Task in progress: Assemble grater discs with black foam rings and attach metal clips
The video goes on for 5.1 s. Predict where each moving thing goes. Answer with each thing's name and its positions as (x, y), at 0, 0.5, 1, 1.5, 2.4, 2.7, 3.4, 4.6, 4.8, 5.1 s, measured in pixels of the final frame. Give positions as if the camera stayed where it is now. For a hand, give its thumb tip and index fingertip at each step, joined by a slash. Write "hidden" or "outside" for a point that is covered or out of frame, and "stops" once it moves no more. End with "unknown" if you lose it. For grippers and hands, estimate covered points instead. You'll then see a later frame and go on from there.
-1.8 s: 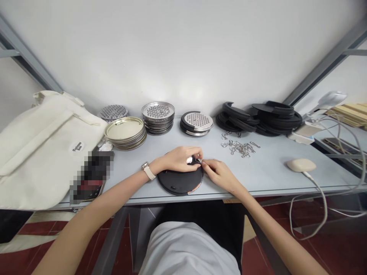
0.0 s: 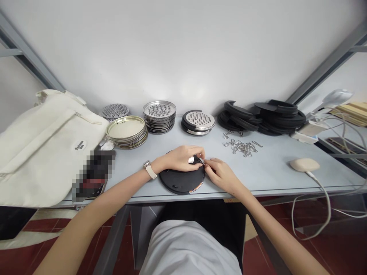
right hand: (205, 165)/(208, 174) (205, 164)/(209, 174) (204, 165)/(209, 173) (205, 166)/(208, 173) (205, 165)/(208, 174) (205, 165)/(208, 173) (206, 165)/(208, 171) (204, 163)/(207, 172) (205, 164)/(206, 170) (205, 162)/(201, 166)

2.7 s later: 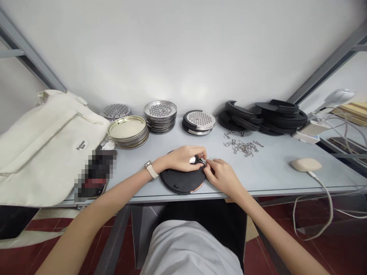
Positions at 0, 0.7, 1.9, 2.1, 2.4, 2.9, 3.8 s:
right hand: (206, 165)/(208, 173) (207, 165)/(209, 171) (205, 163)/(208, 172) (206, 164)/(207, 170) (206, 162)/(202, 165) (204, 160)/(209, 172) (205, 162)/(210, 173)

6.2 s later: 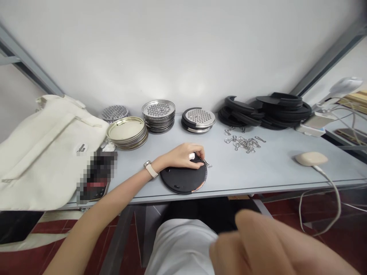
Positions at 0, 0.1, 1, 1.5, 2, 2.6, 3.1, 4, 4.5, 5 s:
left hand: (201, 165)/(203, 161) (201, 165)/(202, 161) (202, 164)/(195, 162) (203, 165)/(197, 162) (202, 164)/(202, 160) stops

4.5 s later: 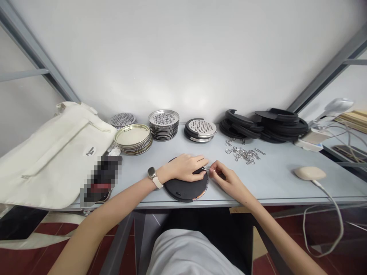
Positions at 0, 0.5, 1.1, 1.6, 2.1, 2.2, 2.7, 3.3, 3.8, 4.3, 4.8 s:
right hand: (211, 170)/(212, 175) (211, 170)/(212, 174) (210, 170)/(216, 179) (210, 171)/(216, 180) (210, 171)/(216, 180) (211, 170)/(217, 179) (209, 171)/(212, 180) (209, 172)/(215, 181) (205, 169)/(209, 179) (207, 171)/(212, 180) (208, 173)/(215, 181)

